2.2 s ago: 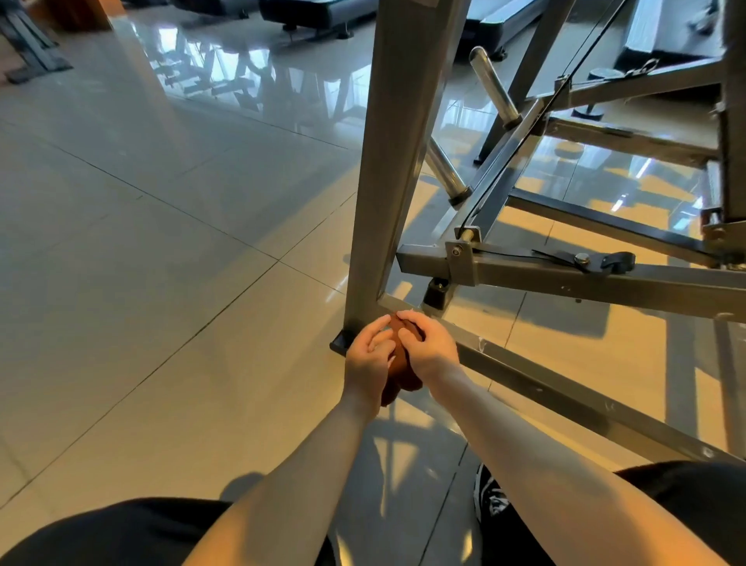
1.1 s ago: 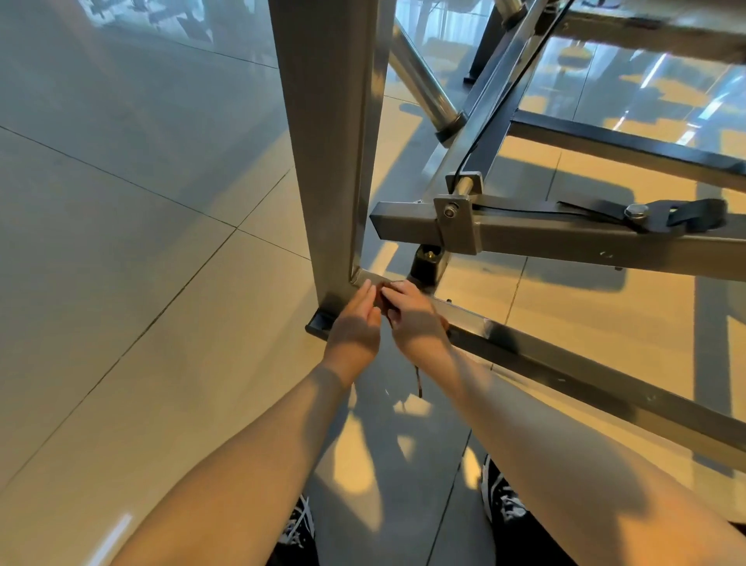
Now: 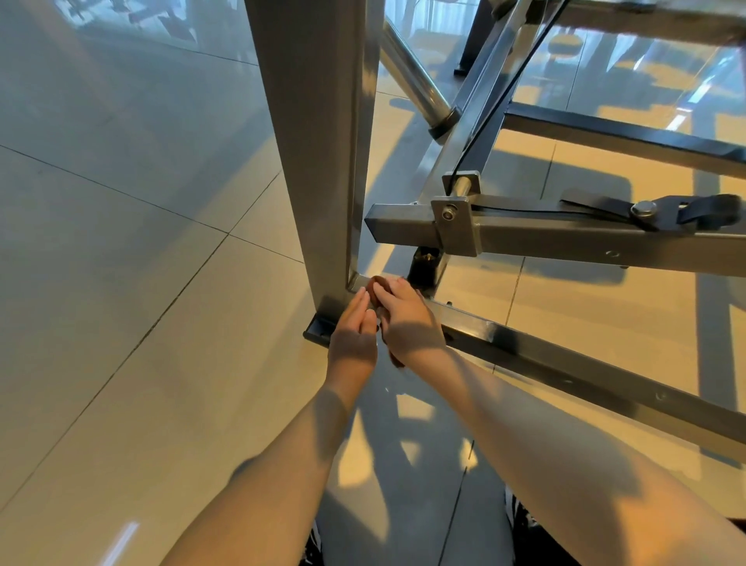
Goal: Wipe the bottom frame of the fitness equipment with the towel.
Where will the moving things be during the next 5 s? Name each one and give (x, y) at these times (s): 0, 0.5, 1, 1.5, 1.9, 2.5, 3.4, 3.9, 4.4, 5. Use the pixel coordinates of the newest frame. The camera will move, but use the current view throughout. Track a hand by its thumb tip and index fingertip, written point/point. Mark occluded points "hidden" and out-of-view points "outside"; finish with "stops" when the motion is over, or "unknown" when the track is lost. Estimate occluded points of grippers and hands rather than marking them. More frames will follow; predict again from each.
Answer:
dark reddish-brown towel: (382, 306) (390, 330) (383, 320) (376, 306) (397, 328) (456, 419) (431, 375) (423, 339) (426, 342) (449, 349)
left hand: (365, 311)/(364, 290) (372, 309)/(368, 290) (368, 302)/(364, 287) (361, 303)/(360, 286) (372, 306)/(369, 289) (437, 388)/(439, 364) (423, 355)/(419, 331) (411, 334)/(422, 328) (417, 333)/(418, 322) (434, 331)/(428, 312)
right hand: (377, 309)/(375, 285) (391, 304)/(386, 284) (382, 301)/(378, 285) (377, 306)/(371, 283) (387, 306)/(381, 283) (463, 375)/(449, 357) (458, 350)/(445, 331) (443, 341)/(434, 318) (450, 349)/(444, 326) (470, 355)/(465, 326)

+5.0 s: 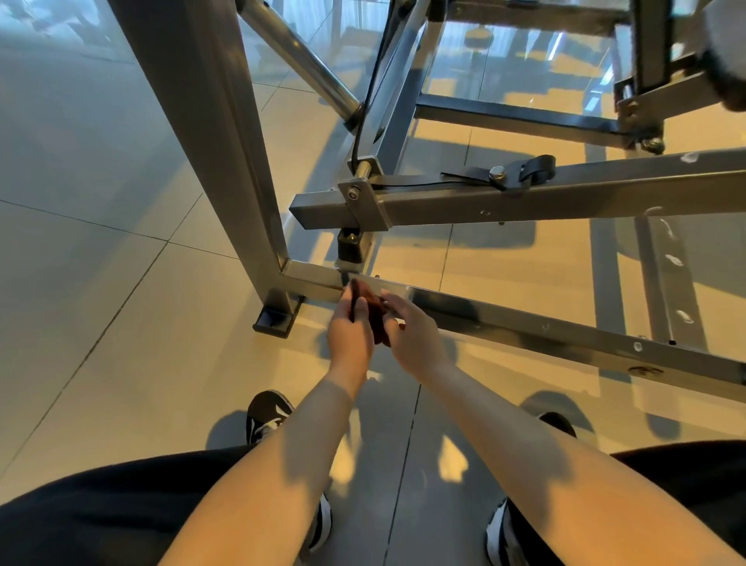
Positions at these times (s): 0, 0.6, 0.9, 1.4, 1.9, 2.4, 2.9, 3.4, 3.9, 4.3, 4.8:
dark reddish-brown towel: (373, 313) (462, 288) (408, 290) (419, 294) (431, 293) (435, 295) (431, 287) (420, 284) (413, 285) (412, 286) (452, 363)
left hand: (358, 299)/(354, 284) (392, 309)/(391, 291) (389, 309)/(389, 290) (384, 308)/(387, 291) (386, 306)/(387, 290) (385, 306)/(388, 292) (383, 309)/(386, 294) (385, 308)/(385, 290) (396, 315)/(395, 296) (392, 313)/(391, 295) (435, 346)/(445, 331)
right hand: (389, 314)/(384, 291) (465, 302)/(467, 278) (412, 314)/(405, 290) (415, 316)/(411, 288) (428, 309)/(419, 291) (430, 319)/(420, 305) (424, 309)/(415, 283) (415, 306)/(407, 281) (408, 310)/(399, 286) (411, 310)/(401, 281) (467, 338)/(452, 321)

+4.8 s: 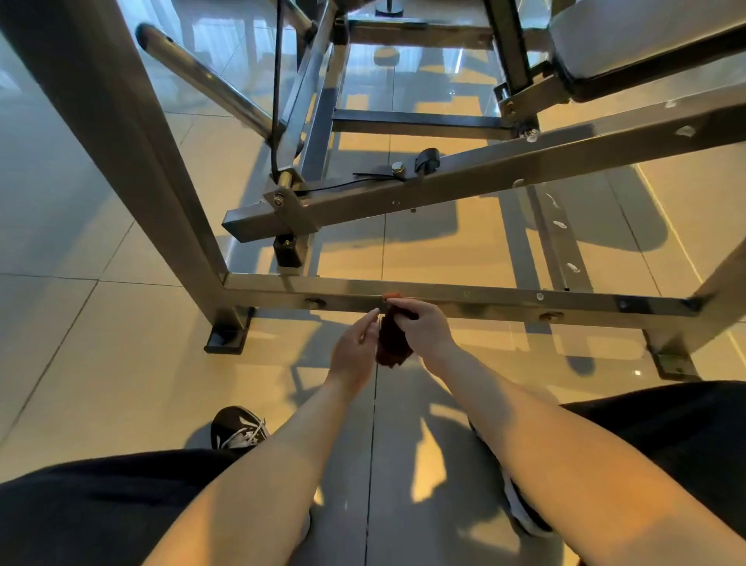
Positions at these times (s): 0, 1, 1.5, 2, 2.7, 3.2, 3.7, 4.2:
dark reddish-brown towel: (392, 337) (410, 317) (395, 323) (411, 326) (416, 322) (415, 322) (436, 346) (424, 321)
left hand: (374, 325)/(382, 311) (395, 303)/(389, 296) (386, 309)/(382, 305) (399, 309)/(395, 306) (406, 306)/(401, 302) (407, 305)/(405, 300) (427, 329)/(427, 323) (392, 318)/(393, 297)
right hand: (400, 313)/(386, 301) (443, 322)/(439, 303) (444, 316)/(441, 294) (444, 315)/(443, 292) (446, 318)/(446, 293) (442, 320)/(444, 295) (436, 340)/(434, 318) (439, 312)/(444, 303)

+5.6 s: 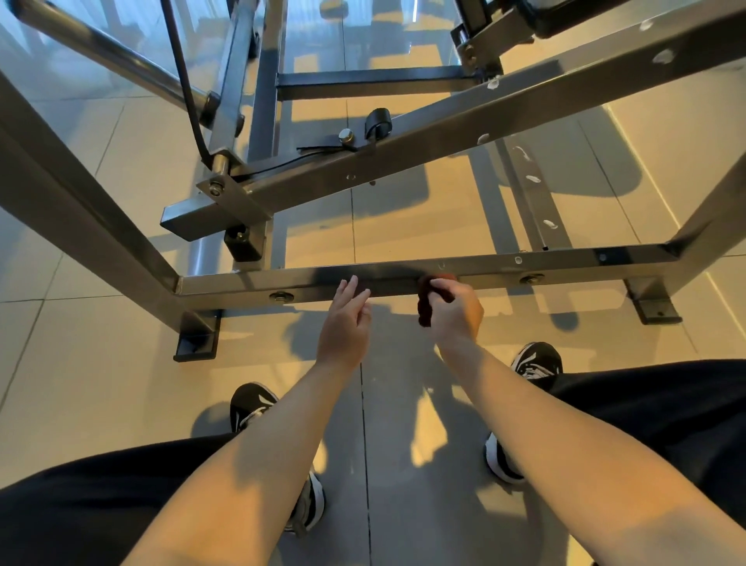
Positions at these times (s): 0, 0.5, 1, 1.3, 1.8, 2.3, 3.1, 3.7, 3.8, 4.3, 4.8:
dark reddish-brown towel: (428, 300) (392, 276) (422, 280) (421, 270) (449, 286) (456, 282) (451, 280) (492, 309) (501, 312) (541, 269) (529, 275)
left hand: (364, 304)/(367, 288) (377, 295)/(375, 276) (404, 285)/(405, 268) (407, 281)/(407, 266) (410, 282)/(409, 265) (421, 292)/(420, 272) (421, 276)/(418, 267) (491, 281)/(502, 269) (489, 276)/(500, 268) (490, 274)/(487, 255) (486, 275)/(486, 258)
right hand: (435, 291)/(433, 279) (404, 277)/(396, 266) (436, 275)/(431, 258) (420, 284)/(417, 266) (462, 280)/(457, 262) (471, 275)/(470, 256) (461, 273)/(454, 253) (500, 282)/(502, 266) (506, 290)/(504, 268) (556, 267)/(556, 242) (544, 276)/(534, 255)

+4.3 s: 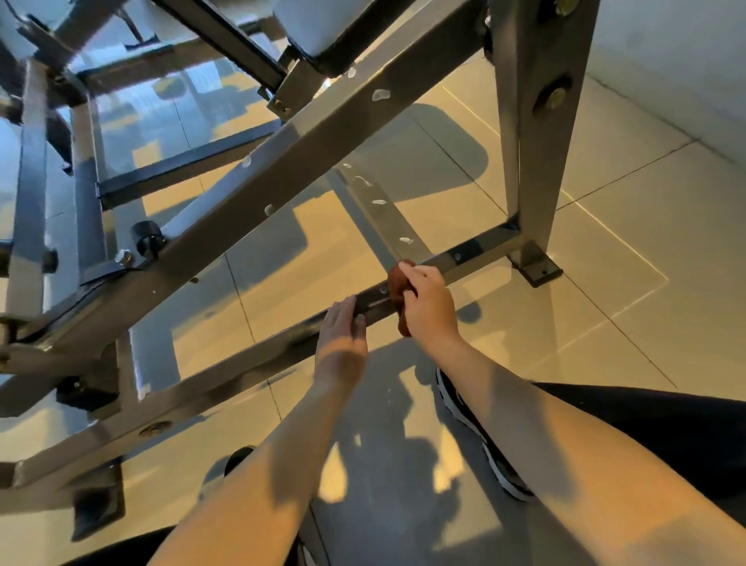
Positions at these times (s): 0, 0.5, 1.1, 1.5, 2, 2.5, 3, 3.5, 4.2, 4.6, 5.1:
dark reddish-brown towel: (400, 294) (398, 300) (379, 293) (375, 290) (377, 308) (395, 307) (380, 307) (374, 298) (409, 324) (448, 308) (477, 255)
left hand: (356, 317)/(350, 298) (355, 319)/(351, 300) (357, 315)/(352, 298) (358, 312)/(354, 298) (359, 312)/(356, 299) (361, 315)/(357, 301) (359, 315)/(353, 299) (361, 317)/(355, 299) (400, 316)/(397, 292) (436, 291)/(438, 272) (440, 269)/(441, 264)
right hand: (411, 289)/(403, 264) (410, 297)/(396, 279) (376, 312)/(368, 291) (374, 312)/(367, 293) (387, 305)/(376, 289) (411, 300)/(402, 278) (386, 299)/(379, 283) (372, 321)/(359, 301) (418, 307)/(409, 290) (450, 300)/(448, 279) (472, 256)/(474, 242)

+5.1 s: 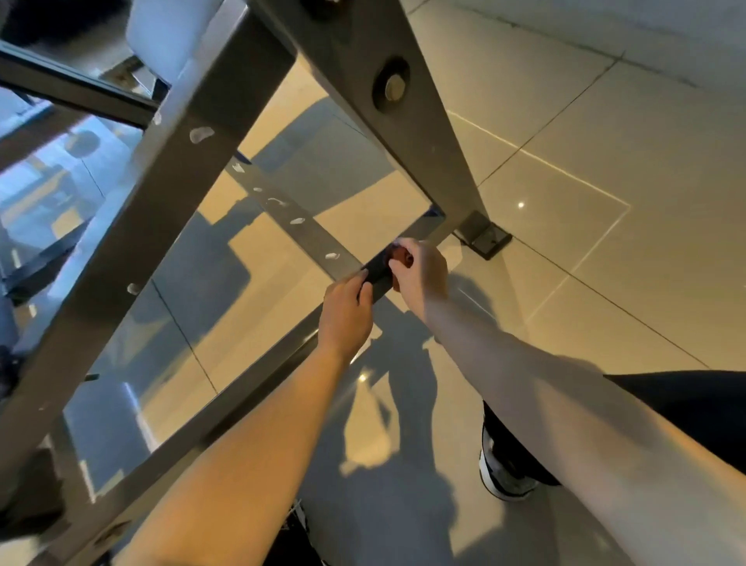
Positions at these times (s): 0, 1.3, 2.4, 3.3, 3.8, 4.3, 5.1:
dark reddish-brown towel: (401, 257) (377, 284) (370, 300) (367, 302) (377, 292) (395, 283) (400, 288)
left hand: (365, 283)/(369, 275) (357, 284)/(362, 272) (354, 289)/(360, 274) (351, 294)/(357, 277) (358, 293)/(362, 274) (377, 286)/(380, 269) (376, 290)/(378, 271)
right hand: (395, 260)/(395, 244) (389, 267)/(386, 248) (376, 282)/(369, 271) (371, 287)/(361, 281) (375, 290)/(371, 276) (399, 278)/(399, 263) (415, 269)/(412, 260)

